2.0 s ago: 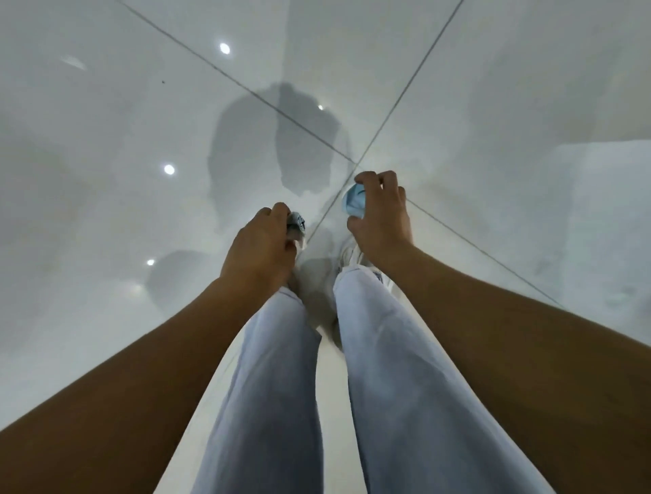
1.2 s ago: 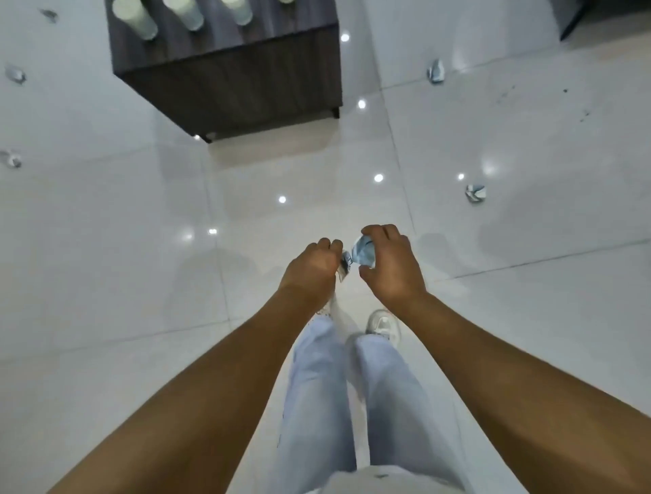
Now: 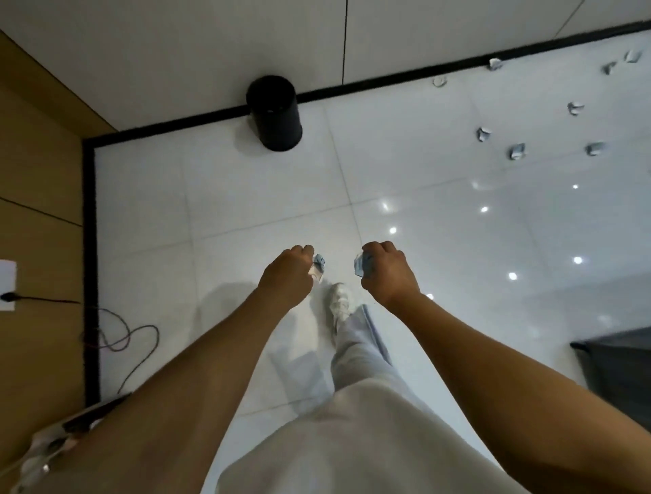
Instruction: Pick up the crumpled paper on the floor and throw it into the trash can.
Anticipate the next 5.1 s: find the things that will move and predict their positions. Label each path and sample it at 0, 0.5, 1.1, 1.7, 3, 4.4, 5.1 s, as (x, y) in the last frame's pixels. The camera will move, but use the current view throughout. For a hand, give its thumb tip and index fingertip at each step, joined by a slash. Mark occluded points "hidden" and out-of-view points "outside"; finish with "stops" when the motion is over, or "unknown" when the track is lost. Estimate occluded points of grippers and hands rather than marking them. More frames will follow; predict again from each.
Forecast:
crumpled blue and white paper cup: (317, 267) (246, 125) (203, 25) (214, 6) hidden hidden hidden
crumpled light blue paper cup: (362, 265) (293, 125) (248, 40) (244, 2) hidden hidden hidden
left hand: (303, 271)/(306, 264) (242, 129)/(237, 123) (198, 27)/(197, 23) (211, 6)/(210, 2) outside outside (503, 27)/(500, 30)
right hand: (370, 277)/(367, 249) (300, 132)/(296, 112) (247, 45)/(251, 31) (241, 7)/outside (305, 6)/(319, 4) outside (521, 60)/(529, 64)

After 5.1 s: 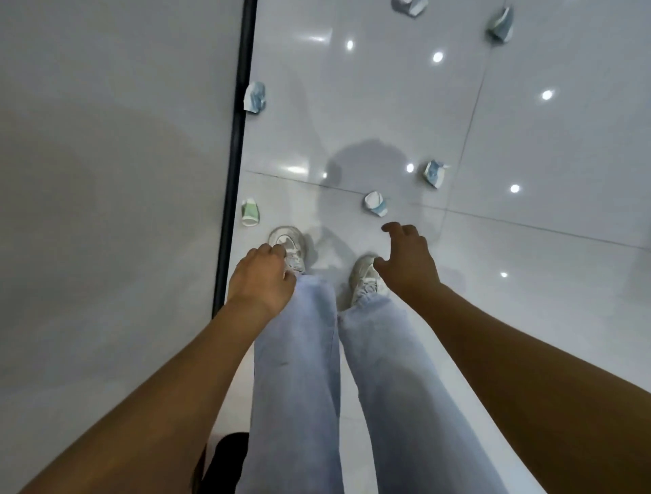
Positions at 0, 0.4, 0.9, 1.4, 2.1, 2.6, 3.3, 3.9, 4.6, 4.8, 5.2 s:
green and white paper cup: (250, 213) (250, 213) (262, 194) (274, 172) (332, 171) (340, 177) (327, 176) (266, 306) outside outside outside
crumpled blue and white paper cup: (375, 204) (375, 204) (375, 204) (375, 204) (375, 204) (375, 204) (373, 198) (316, 272) outside outside outside
left hand: (289, 263)/(281, 249) (251, 229)/(242, 220) (245, 216)/(241, 205) (271, 190)/(267, 171) (333, 184)/(342, 162) (339, 190)/(350, 158) (323, 190)/(327, 161) (274, 332)/(230, 267) outside outside outside
right hand: (380, 257)/(386, 223) (293, 221)/(292, 199) (247, 217)/(239, 199) (272, 186)/(266, 152) (330, 176)/(334, 140) (364, 197)/(368, 169) (370, 204)/(368, 185) (307, 298)/(296, 252) outside outside outside

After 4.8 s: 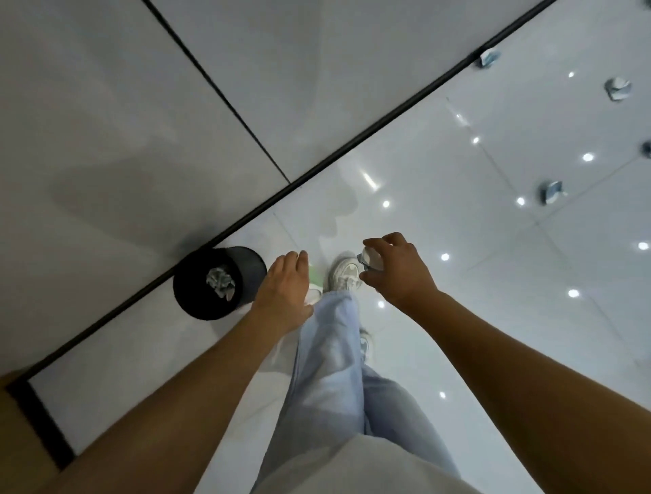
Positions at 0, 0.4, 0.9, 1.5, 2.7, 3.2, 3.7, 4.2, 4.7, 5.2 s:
green and white paper cup: (313, 286) (230, 355) (180, 308) hidden hidden hidden hidden hidden hidden hidden
crumpled blue and white paper cup: (370, 259) (288, 320) (217, 323) (176, 294) hidden hidden hidden hidden hidden hidden
crumpled blue and white paper cup: (552, 191) (552, 191) (552, 191) (552, 191) (552, 191) (552, 191) (552, 191) (552, 191) (552, 191) (561, 149)
left hand: (318, 296)/(303, 246) (238, 370)/(209, 321) (186, 322)/(166, 281) (151, 328)/(148, 305) (453, 294)/(453, 270) (546, 186)/(544, 169) (611, 108)/(601, 99) (636, 86)/(627, 81) (568, 127)/(569, 122) (580, 129)/(579, 125)
right hand: (366, 270)/(366, 238) (282, 333)/(284, 300) (209, 331)/(219, 305) (171, 313)/(177, 283) (481, 326)/(498, 303) (599, 221)/(622, 208) outside (648, 158)/outside (553, 190)/(570, 182) (554, 145)/(573, 143)

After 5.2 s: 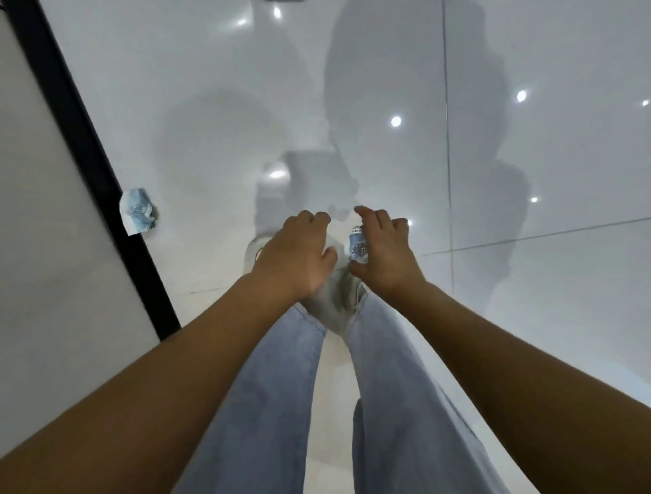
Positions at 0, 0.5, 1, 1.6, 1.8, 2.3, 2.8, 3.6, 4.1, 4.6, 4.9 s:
crumpled blue and white paper cup: (358, 245) (292, 270) (100, 311) (163, 279) (167, 276) (144, 310) outside outside outside outside outside
crumpled blue and white paper cup: (137, 211) (137, 211) (137, 211) (137, 211) (127, 217) (130, 255) outside outside outside outside outside
left hand: (338, 240)/(329, 210) (290, 276)/(298, 232) (94, 333)/(82, 302) (157, 287)/(150, 271) (160, 283)/(155, 268) (139, 321)/(131, 301) outside outside outside outside outside
right hand: (344, 260)/(356, 208) (281, 299)/(275, 177) (132, 311)/(94, 213) (143, 234)/(122, 191) (139, 231)/(122, 196) (138, 257)/(125, 236) unknown

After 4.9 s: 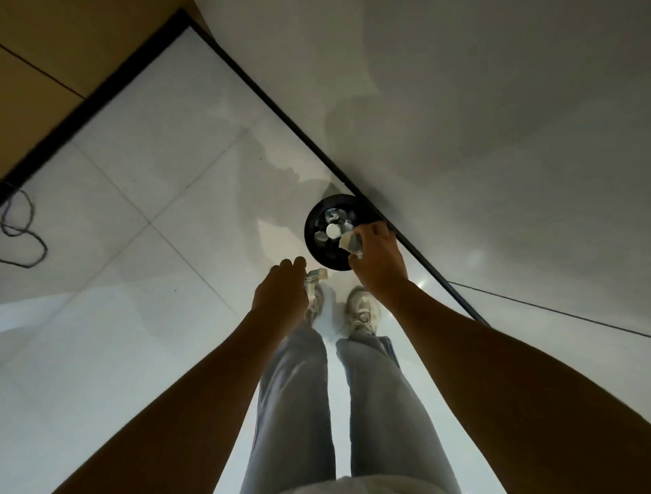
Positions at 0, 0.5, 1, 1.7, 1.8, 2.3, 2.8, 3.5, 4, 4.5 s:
crumpled blue and white paper cup: (315, 277) (342, 237) hidden hidden hidden hidden hidden hidden hidden hidden
left hand: (300, 280)/(301, 266) (331, 242)/(336, 221) (356, 267)/(361, 247) outside outside outside outside outside outside outside
right hand: (354, 252)/(356, 228) (368, 266)/(375, 245) (397, 297)/(409, 271) outside outside outside outside outside outside outside

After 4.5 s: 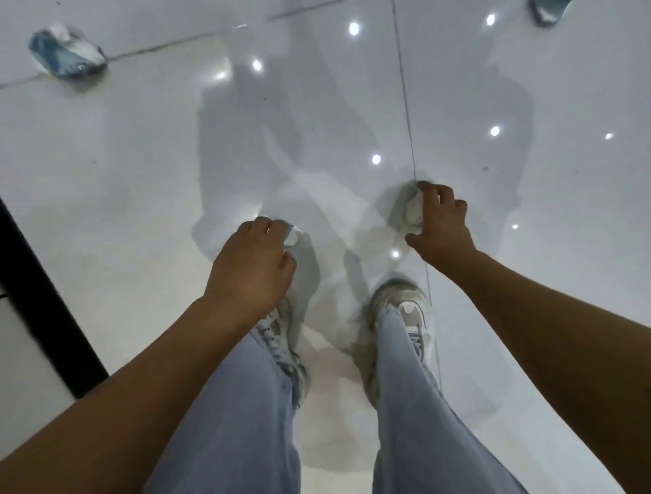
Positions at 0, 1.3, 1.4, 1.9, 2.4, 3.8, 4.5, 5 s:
crumpled blue and white paper cup: (415, 207) (276, 279) (255, 278) (233, 289) (254, 311) hidden outside outside
crumpled blue and white paper cup: (289, 234) (289, 234) (289, 234) (263, 236) (385, 278) hidden outside outside
left hand: (286, 246)/(285, 226) (266, 291)/(248, 240) (238, 296)/(225, 255) (219, 300)/(206, 272) (192, 397)/(191, 284) unknown
right hand: (410, 235)/(420, 186) (305, 302)/(291, 228) (303, 286)/(286, 223) (282, 251)/(259, 230) (433, 317)/(377, 238) unknown

